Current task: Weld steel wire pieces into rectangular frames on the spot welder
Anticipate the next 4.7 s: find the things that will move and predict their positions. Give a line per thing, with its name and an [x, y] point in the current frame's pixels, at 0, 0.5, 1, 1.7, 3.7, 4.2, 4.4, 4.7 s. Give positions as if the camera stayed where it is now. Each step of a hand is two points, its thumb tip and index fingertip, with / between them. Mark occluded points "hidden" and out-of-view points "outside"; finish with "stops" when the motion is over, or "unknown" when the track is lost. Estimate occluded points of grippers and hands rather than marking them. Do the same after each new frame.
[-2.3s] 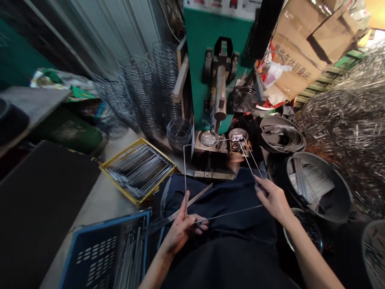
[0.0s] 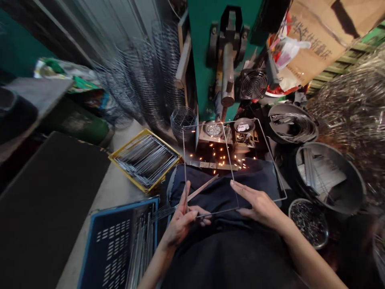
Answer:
rectangular steel wire frame: [230, 165] [224, 117] [219, 102] [218, 101] hidden hidden hidden [231, 150]
straight steel crossbar: [230, 165] [224, 116] [216, 101] [215, 100] hidden hidden hidden hidden
left hand: [198, 211]/[187, 186] [198, 150]/[189, 133] [192, 127]/[185, 114] [193, 129]/[185, 116] unknown
right hand: [242, 209]/[232, 184] [229, 149]/[231, 130] [226, 125]/[227, 114] [252, 112]/[250, 116] [297, 208]/[301, 210] [304, 214]/[305, 215] [308, 217]/[308, 217] [307, 201]/[303, 201]

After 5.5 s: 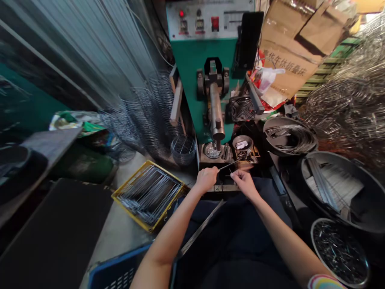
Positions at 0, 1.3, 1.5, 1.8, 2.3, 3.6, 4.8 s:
rectangular steel wire frame: [226, 170] [214, 165] [213, 165] [214, 162] [213, 160] [216, 165] hidden
small steel wire piece: [231, 172] [219, 158] [219, 157] [219, 154] [219, 154] hidden hidden
left hand: [218, 172]/[216, 175] [200, 182]/[204, 182] [201, 181]/[204, 181] [201, 179]/[205, 180] [201, 176]/[205, 178] [203, 162]/[204, 165] unknown
right hand: [231, 174]/[234, 180] [220, 160]/[222, 165] [220, 159]/[222, 164] [219, 157]/[222, 161] [219, 155]/[222, 160] [230, 166]/[233, 172] [220, 214]/[223, 215]

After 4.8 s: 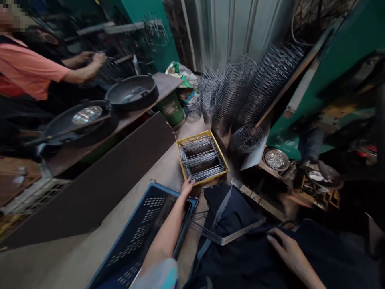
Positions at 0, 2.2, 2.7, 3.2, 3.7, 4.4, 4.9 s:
rectangular steel wire frame: hidden outside [272, 241] [270, 230] [295, 239] [314, 256] [319, 257]
straight steel crossbar: hidden outside outside outside [356, 276] [320, 256] [317, 252]
right hand: [268, 236]/[267, 238] outside outside outside outside outside/[313, 273] outside/[312, 287]

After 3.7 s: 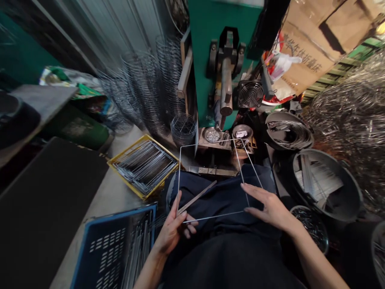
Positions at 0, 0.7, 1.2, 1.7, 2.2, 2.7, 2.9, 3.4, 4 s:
rectangular steel wire frame: [220, 178] [227, 180] [228, 178] [229, 178] [229, 174] [224, 160] [221, 132] [217, 109] [218, 108]
straight steel crossbar: [242, 175] [230, 177] [227, 177] [228, 176] [229, 174] [225, 160] [221, 132] [216, 108] [216, 107]
left hand: [187, 210]/[179, 195] [194, 211]/[186, 194] [194, 214]/[185, 194] [194, 214]/[184, 194] [194, 213]/[185, 191] [194, 196]/[185, 177] [194, 161]/[185, 147] [193, 132]/[184, 122] [192, 130]/[184, 121]
right hand: [248, 209]/[241, 186] [233, 209]/[227, 189] [236, 220]/[226, 197] [238, 220]/[228, 197] [239, 216]/[229, 194] [232, 199]/[225, 180] [224, 164]/[223, 144] [227, 133]/[229, 124] [226, 129]/[231, 121]

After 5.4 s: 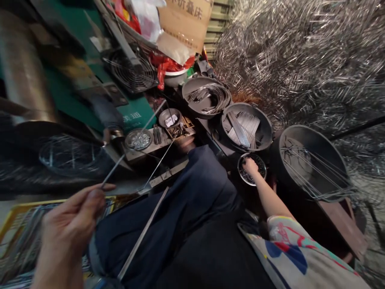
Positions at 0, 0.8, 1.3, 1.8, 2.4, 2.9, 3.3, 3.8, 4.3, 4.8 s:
rectangular steel wire frame: [141, 153] [150, 157] [148, 153] [124, 163] [116, 157] [113, 155] [113, 153] [114, 153] [126, 150] [127, 150]
small steel wire piece: hidden [223, 153] [153, 156] [115, 163] [107, 157] [104, 153] [102, 151] [102, 153] [110, 146] [111, 144]
left hand: [102, 192]/[108, 186] [125, 176]/[135, 175] [126, 175]/[134, 176] [99, 204]/[114, 198] [92, 199]/[108, 194] [89, 196]/[105, 193] [89, 195]/[105, 191] [88, 195]/[104, 193] [86, 182]/[103, 181] [81, 177]/[100, 177]
right hand: [243, 165]/[243, 163] [223, 152]/[224, 155] [150, 155]/[158, 160] [114, 162]/[124, 166] [105, 159]/[118, 161] [103, 156]/[116, 158] [101, 155]/[118, 157] [101, 155]/[116, 157] [108, 147]/[122, 149] [107, 143]/[120, 147]

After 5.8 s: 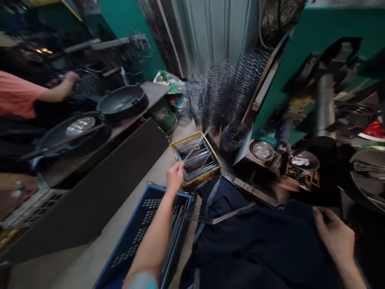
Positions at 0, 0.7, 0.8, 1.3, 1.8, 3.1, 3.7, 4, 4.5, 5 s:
rectangular steel wire frame: hidden hidden hidden [227, 211] [271, 196] [300, 230] [277, 209] [281, 211] [293, 219] [288, 213]
straight steel crossbar: hidden hidden hidden hidden outside hidden outside [300, 214] [265, 207] [288, 211]
right hand: [314, 210]/[316, 214] [308, 209]/[312, 212] [309, 208]/[313, 210] [319, 211]/[318, 212] outside unknown

